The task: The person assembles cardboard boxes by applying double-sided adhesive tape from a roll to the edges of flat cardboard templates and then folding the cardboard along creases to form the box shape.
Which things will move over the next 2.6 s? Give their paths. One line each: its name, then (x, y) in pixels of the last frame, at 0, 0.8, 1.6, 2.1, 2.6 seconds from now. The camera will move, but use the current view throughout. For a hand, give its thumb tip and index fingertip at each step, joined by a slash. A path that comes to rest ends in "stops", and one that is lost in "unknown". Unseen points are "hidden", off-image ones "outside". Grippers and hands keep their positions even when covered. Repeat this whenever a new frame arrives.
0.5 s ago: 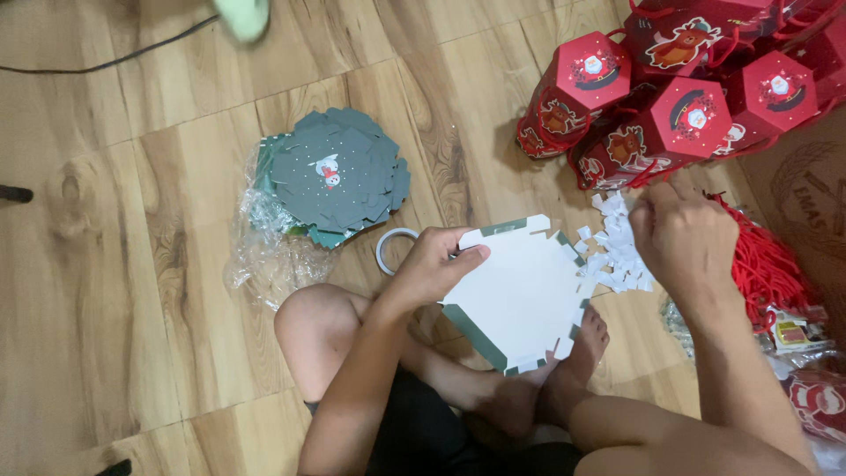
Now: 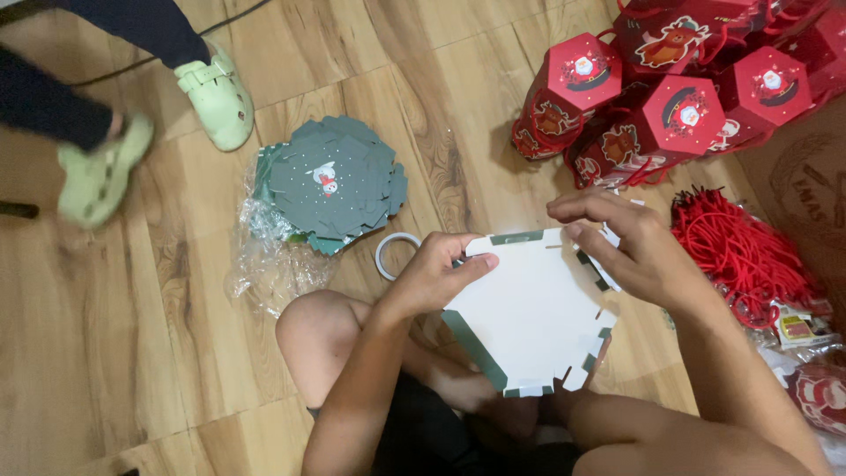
green and white hexagonal cardboard template: (527, 309) (547, 328) (519, 307) (517, 279) (512, 302)
left hand: (496, 258)/(489, 273) (499, 288)/(517, 263) (494, 265)/(505, 273) (458, 252)/(474, 251) (467, 277)/(493, 250)
right hand: (574, 226)/(556, 215) (558, 260)/(531, 263) (513, 264)/(534, 263) (571, 208)/(575, 140) (547, 256)/(537, 228)

